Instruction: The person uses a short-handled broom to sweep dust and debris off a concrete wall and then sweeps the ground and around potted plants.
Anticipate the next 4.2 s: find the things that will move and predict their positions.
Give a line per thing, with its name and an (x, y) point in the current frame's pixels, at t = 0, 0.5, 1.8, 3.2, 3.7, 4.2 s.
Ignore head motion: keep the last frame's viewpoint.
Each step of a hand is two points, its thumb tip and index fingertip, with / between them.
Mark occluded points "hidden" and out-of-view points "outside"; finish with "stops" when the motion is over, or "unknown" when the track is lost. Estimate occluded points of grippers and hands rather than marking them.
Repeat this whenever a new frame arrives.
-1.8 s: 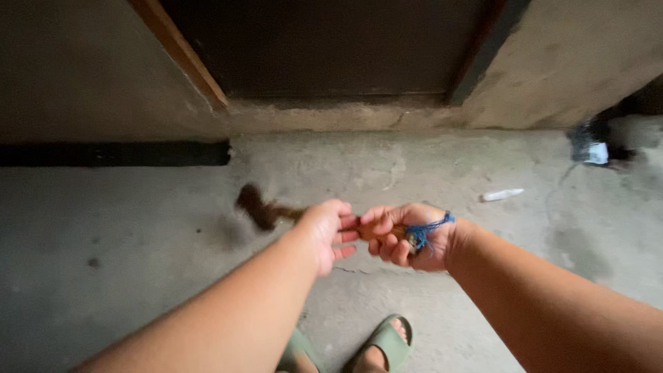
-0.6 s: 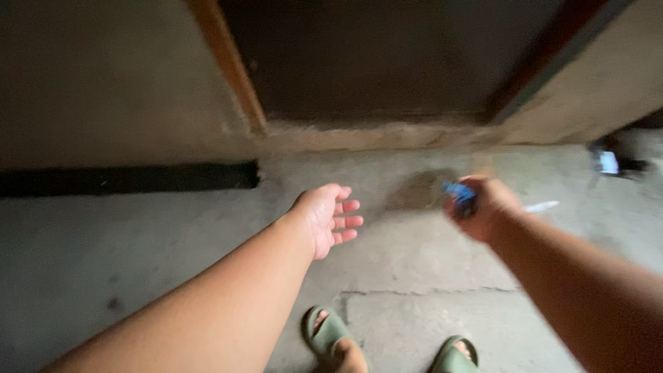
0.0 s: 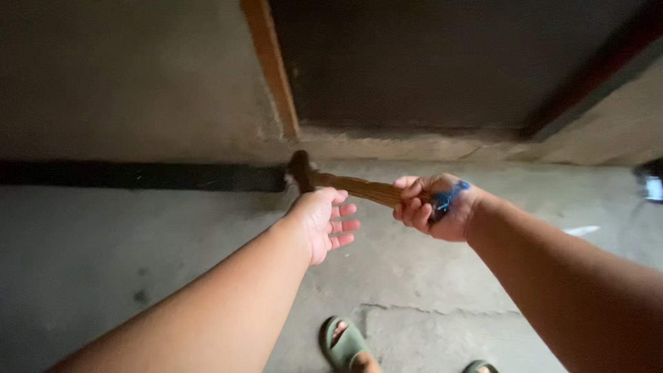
short-handled broom with blue cord: (352, 186) (435, 237) (314, 253) (229, 201) (261, 318) (305, 210)
left hand: (343, 195)/(346, 199) (384, 196)/(387, 202) (330, 236)/(327, 239) (219, 183)/(246, 188) (243, 289)/(259, 305) (215, 241)/(218, 239)
right hand: (405, 196)/(397, 185) (457, 219)/(455, 219) (510, 209)/(498, 196) (238, 186)/(244, 215) (247, 303)/(263, 335) (311, 231)/(300, 222)

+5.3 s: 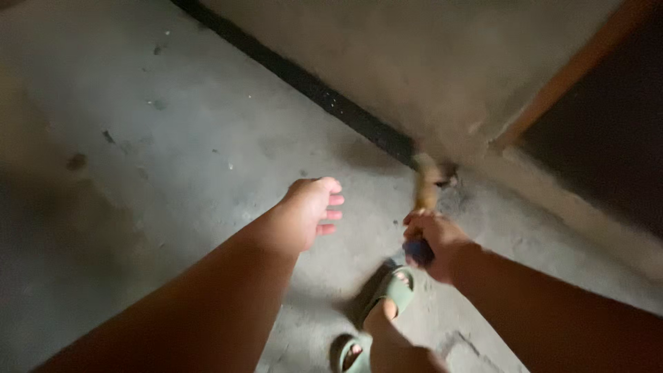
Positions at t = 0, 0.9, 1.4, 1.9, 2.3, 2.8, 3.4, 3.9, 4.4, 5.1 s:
short-handled broom with blue cord: (425, 199) (402, 176) (298, 174) (281, 178) (419, 205) (506, 284) outside (449, 232) (499, 311) (620, 359)
left hand: (336, 186)/(337, 188) (357, 140)/(359, 148) (294, 104)/(300, 113) (306, 125)/(310, 133) (354, 131)/(358, 141) (467, 221)/(462, 227) (486, 253)/(482, 259) (448, 196)/(445, 205) (470, 195)/(461, 204) (557, 247)/(547, 252)
right hand: (407, 227)/(408, 223) (379, 198)/(383, 201) (321, 167)/(317, 172) (303, 184)/(303, 181) (432, 211)/(428, 220) (510, 304)/(507, 305) outside (476, 258)/(477, 253) (503, 306)/(493, 305) (639, 345)/(630, 347)

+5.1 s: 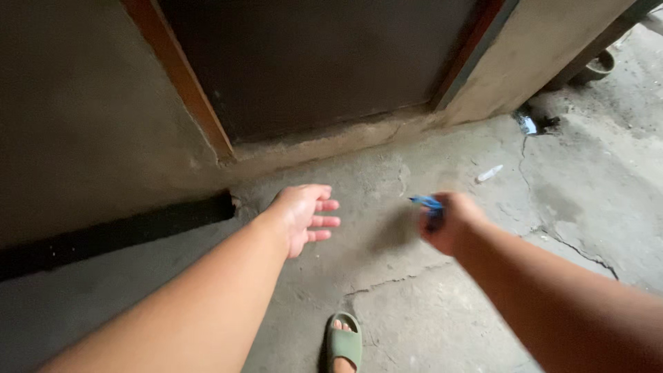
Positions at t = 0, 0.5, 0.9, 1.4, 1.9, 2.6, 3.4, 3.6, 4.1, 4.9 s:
short-handled broom with blue cord: (435, 213) (321, 221) (262, 188) (403, 83) (507, 42) outside outside outside hidden outside
left hand: (327, 190)/(332, 194) (311, 217)/(313, 238) (268, 183)/(291, 205) (241, 191)/(251, 198) (257, 96)/(267, 113) (293, 34)/(304, 29) outside outside outside outside
right hand: (435, 194)/(433, 200) (347, 216)/(338, 213) (261, 166)/(255, 188) (365, 98)/(369, 106) (494, 21)/(498, 20) outside outside outside unknown

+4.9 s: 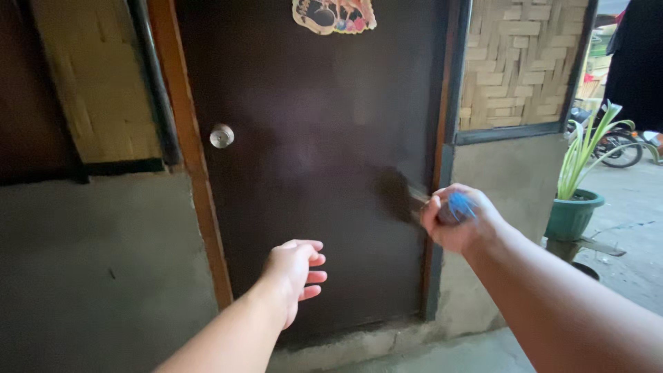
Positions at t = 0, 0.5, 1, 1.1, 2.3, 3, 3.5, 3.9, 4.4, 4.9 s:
short-handled broom with blue cord: (420, 205) (387, 173) (385, 146) (395, 142) (610, 125) (581, 145) (506, 181) (604, 131) (522, 159) (605, 122)
left hand: (310, 256)/(322, 248) (377, 178)/(393, 197) (445, 169)/(428, 162) (451, 160)/(426, 154) (495, 180)/(460, 168) (488, 166)/(468, 149) (493, 166)/(476, 150) (495, 172)/(477, 156) (497, 170)/(481, 155) (512, 165)/(499, 152)
right hand: (434, 186)/(426, 192) (467, 202)/(444, 182) (533, 225)/(476, 175) (529, 219)/(476, 168) (565, 162)/(562, 167) (567, 169)/(575, 176) (553, 217)/(556, 222) (588, 146)/(593, 152) (563, 191)/(566, 197) (555, 162)/(557, 166)

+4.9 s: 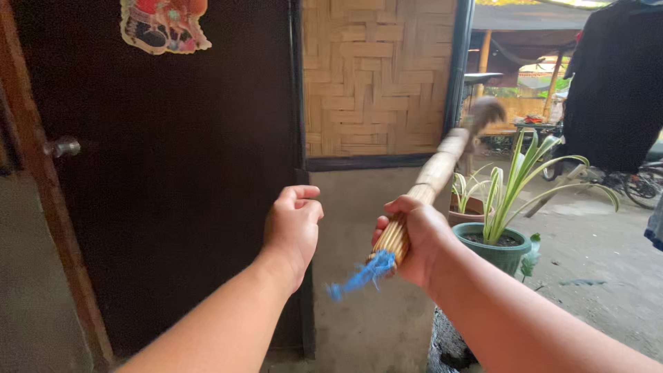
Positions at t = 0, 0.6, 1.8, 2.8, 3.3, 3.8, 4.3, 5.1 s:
short-handled broom with blue cord: (440, 169) (309, 180) (489, 167) (299, 179) (454, 129) (338, 145) (332, 162) (326, 180)
left hand: (316, 211)/(318, 194) (331, 187)/(337, 207) (344, 222)/(346, 210) (343, 189)/(329, 199) (355, 217)/(338, 199) (381, 202)/(391, 214) (362, 209)/(372, 212) (358, 242)/(365, 240)
right hand: (388, 209)/(390, 214) (363, 241)/(357, 239) (437, 190)/(443, 191) (359, 272)/(344, 200) (410, 207)/(449, 148) (358, 261)/(356, 185) (349, 262)/(349, 189) (344, 293)/(343, 211)

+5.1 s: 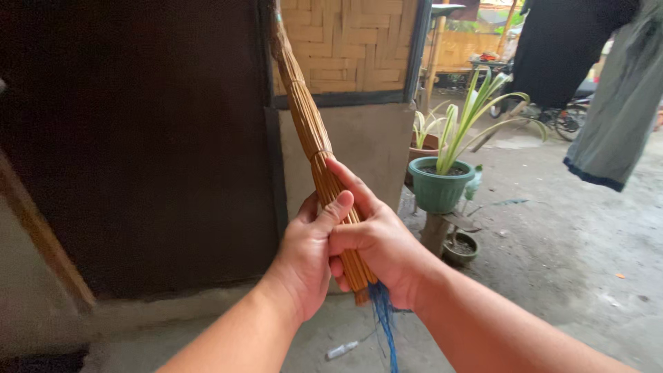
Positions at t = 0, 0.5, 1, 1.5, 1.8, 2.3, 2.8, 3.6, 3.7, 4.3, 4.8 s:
short-handled broom with blue cord: (309, 124) (300, 81) (353, 43) (397, 38) outside (281, 34) (398, 66) (319, 118) (295, 124) (293, 111) (307, 162)
left hand: (344, 192)/(351, 191) (356, 142)/(357, 142) (283, 160)/(270, 143) (307, 82)/(317, 95) (311, 50)/(330, 75) (283, 92)/(296, 108) (361, 113)/(345, 99) (340, 166)/(324, 165) (338, 165)/(304, 159) (342, 166)/(302, 144) (342, 187)/(311, 180)
right hand: (328, 245)/(327, 160) (355, 177)/(337, 104) (348, 120)/(341, 64) (313, 108)/(327, 77) (310, 98)/(283, 38) (315, 123)/(297, 70) (335, 154)/(351, 107) (359, 211)/(332, 164) (367, 213)/(327, 164) (371, 218)/(331, 164) (369, 223)/(330, 180)

